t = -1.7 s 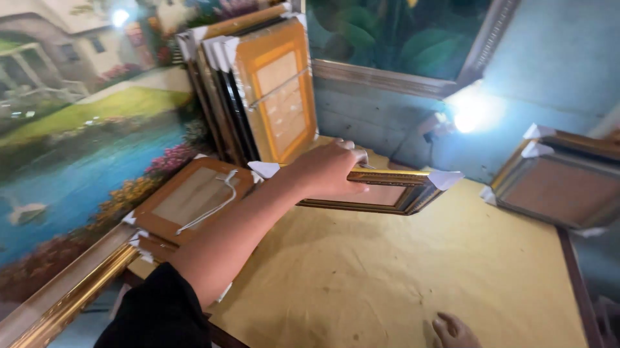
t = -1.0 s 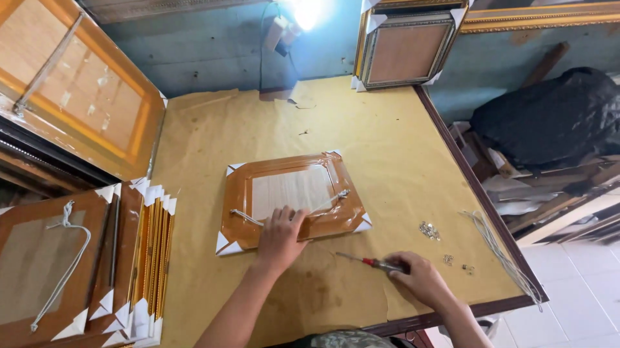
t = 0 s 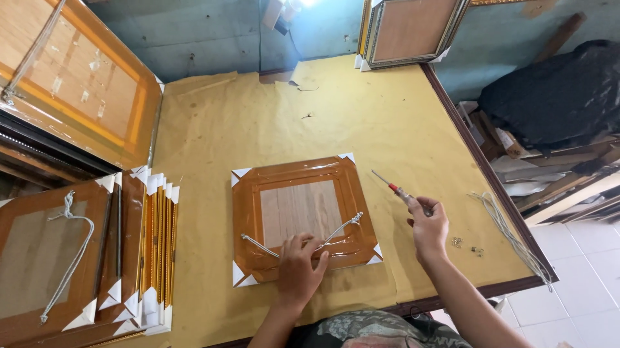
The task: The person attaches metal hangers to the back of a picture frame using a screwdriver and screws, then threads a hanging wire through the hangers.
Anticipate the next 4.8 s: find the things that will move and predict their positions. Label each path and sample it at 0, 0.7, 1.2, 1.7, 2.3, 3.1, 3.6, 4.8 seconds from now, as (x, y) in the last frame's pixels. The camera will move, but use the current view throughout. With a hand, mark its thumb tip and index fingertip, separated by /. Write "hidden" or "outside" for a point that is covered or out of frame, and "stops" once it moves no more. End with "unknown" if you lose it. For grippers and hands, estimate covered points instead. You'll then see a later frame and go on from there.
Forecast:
screwdriver with clear and red handle: (399, 192) (388, 212) (386, 207) stops
white hanging cord: (324, 242) (300, 255) (303, 250) (304, 246) (306, 238) stops
left hand: (324, 252)/(323, 243) (352, 222)/(353, 219) (347, 218)/(343, 211) (348, 217)/(345, 217) (354, 220)/(353, 213) stops
right hand: (413, 199)/(417, 200) (387, 226)/(393, 218) (360, 221)/(357, 205) (361, 219)/(357, 211) stops

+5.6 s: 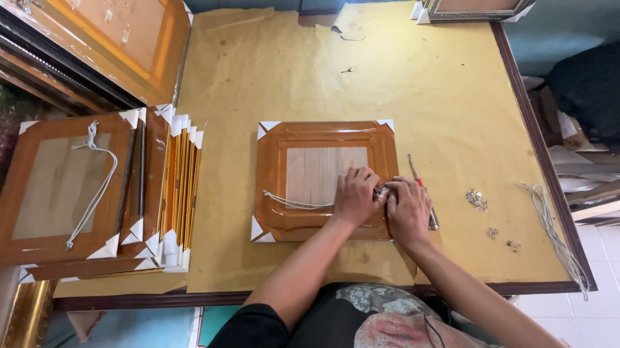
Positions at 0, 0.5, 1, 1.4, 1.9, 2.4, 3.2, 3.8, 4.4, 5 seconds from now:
left hand: (384, 194)/(377, 190) (384, 187)/(381, 177) (381, 195)/(379, 190) (378, 195)/(374, 191) (383, 197)/(381, 191) (378, 192)/(382, 189) (380, 187)/(377, 191) (378, 186)/(381, 185) (379, 181)/(381, 188) (383, 187)/(386, 186)

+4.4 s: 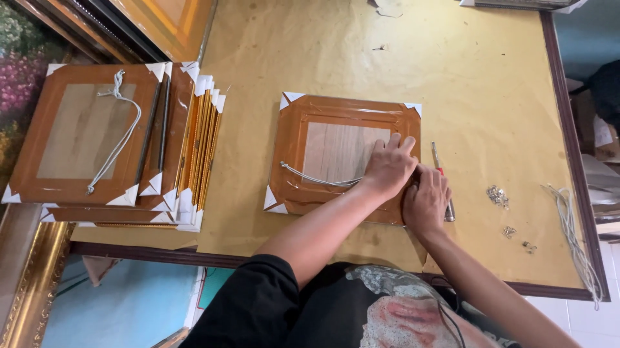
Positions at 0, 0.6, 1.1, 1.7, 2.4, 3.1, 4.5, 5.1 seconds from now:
white hanging cord: (346, 184) (346, 182) (344, 187) (345, 188) (341, 174) (382, 181) (355, 182) (378, 167)
left hand: (403, 163)/(404, 171) (405, 170)/(408, 170) (399, 178)/(400, 176) (409, 172)/(413, 170) (398, 184)/(393, 178) (458, 173)/(453, 162) (302, 180)/(293, 164) (301, 181)/(290, 162)
right hand: (412, 191)/(416, 170) (414, 187)/(419, 165) (420, 187)/(418, 164) (421, 188)/(419, 165) (419, 189)/(418, 164) (419, 191)/(419, 172) (355, 165)/(362, 168) (301, 172)/(302, 169)

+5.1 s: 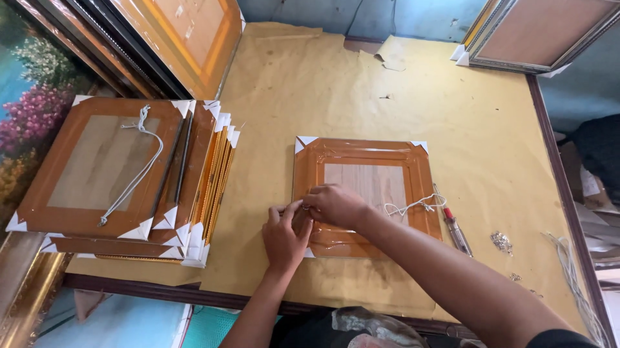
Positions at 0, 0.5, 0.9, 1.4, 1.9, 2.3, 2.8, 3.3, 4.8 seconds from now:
white hanging cord: (387, 210) (385, 209) (343, 203) (373, 181) (391, 148) (381, 195) (402, 210) (486, 234) outside
left hand: (310, 220)/(301, 201) (306, 220)/(300, 205) (307, 219)/(302, 205) (328, 213)/(323, 188) (309, 163)/(309, 182) (273, 178)/(278, 192) (301, 183)/(312, 191) (411, 163)/(420, 172) outside
right hand: (311, 211)/(312, 209) (309, 209)/(312, 206) (353, 187)/(357, 184) (440, 162)/(436, 165) (512, 150)/(507, 152) (507, 219)/(500, 217) (534, 252)/(539, 245) outside outside

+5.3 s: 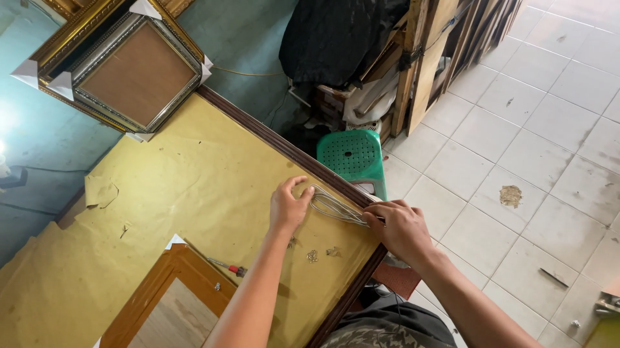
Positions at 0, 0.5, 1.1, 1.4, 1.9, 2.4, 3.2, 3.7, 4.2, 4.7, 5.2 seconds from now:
brown picture frame with white corner protectors: (179, 317) (179, 317) (173, 339) outside outside outside stops
screwdriver with clear and red handle: (238, 271) (238, 271) (239, 274) (229, 278) (230, 269) (200, 297) (196, 305) (199, 303) (197, 306) (196, 304) (206, 291)
white hanging cord: (339, 204) (323, 199) (352, 214) (352, 214) (352, 214) (352, 214) (352, 214) (352, 214) (352, 214) hidden hidden
left hand: (313, 189)/(307, 180) (274, 225)/(267, 214) (207, 336)/(186, 322) outside/(172, 341) outside outside/(185, 338) stops
right hand: (363, 214)/(363, 212) (333, 212)/(330, 210) (242, 318)/(230, 291) (222, 327)/(222, 295) (221, 298)/(228, 295) (152, 337)/(165, 320) (147, 342)/(161, 326) (152, 336)/(165, 326) (148, 345)/(172, 327) (164, 345)/(155, 333) (159, 318)/(178, 306)

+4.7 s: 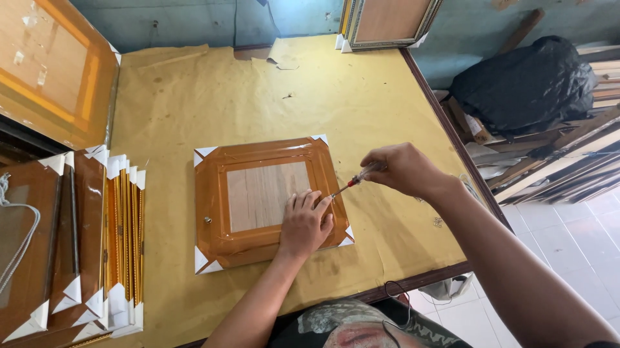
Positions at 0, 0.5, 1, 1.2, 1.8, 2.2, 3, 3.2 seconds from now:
right hand: (368, 179)/(365, 166) (363, 160)/(369, 166) (358, 175)/(359, 166) (357, 149)/(379, 151) (362, 180)/(358, 178) (353, 167)/(359, 149) (370, 182)/(365, 176) (373, 181)/(345, 172)

